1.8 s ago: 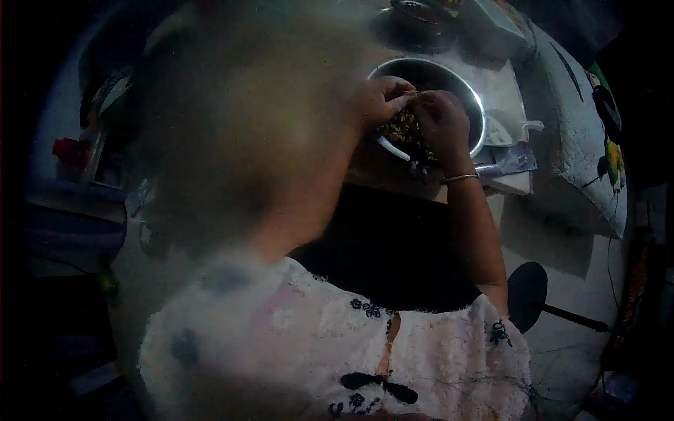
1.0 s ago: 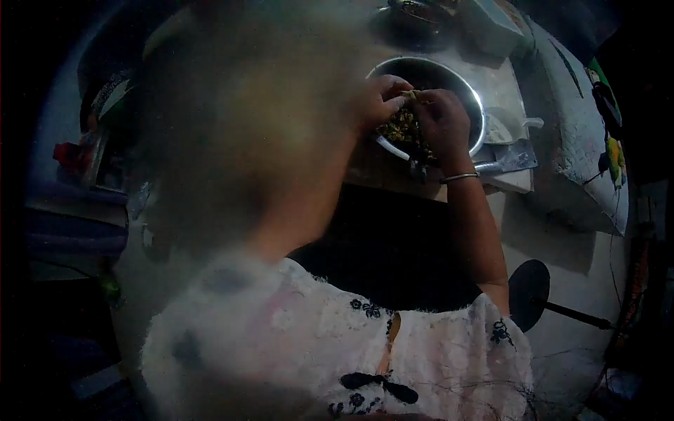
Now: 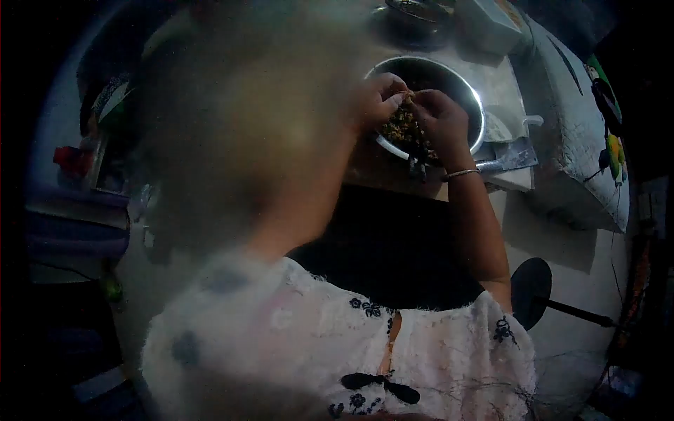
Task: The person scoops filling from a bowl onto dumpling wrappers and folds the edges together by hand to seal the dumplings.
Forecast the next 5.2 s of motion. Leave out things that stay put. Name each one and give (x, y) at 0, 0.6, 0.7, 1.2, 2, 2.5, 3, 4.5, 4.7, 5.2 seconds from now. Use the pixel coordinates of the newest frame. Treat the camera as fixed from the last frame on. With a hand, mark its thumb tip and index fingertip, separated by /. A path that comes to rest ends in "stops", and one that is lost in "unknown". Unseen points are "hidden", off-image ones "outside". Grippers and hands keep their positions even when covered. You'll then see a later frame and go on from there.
left hand: (405, 96)/(405, 92) (404, 93)/(405, 89) (405, 95)/(404, 90) (405, 100)/(407, 93) (407, 100)/(412, 84) (409, 102)/(418, 81) (411, 104)/(410, 93) stops
right hand: (413, 106)/(416, 96) (415, 105)/(417, 98) (415, 106)/(418, 99) (417, 101)/(420, 95) (413, 105)/(416, 97) (417, 103)/(421, 100) (429, 99)/(429, 99) (423, 105)/(422, 100) stops

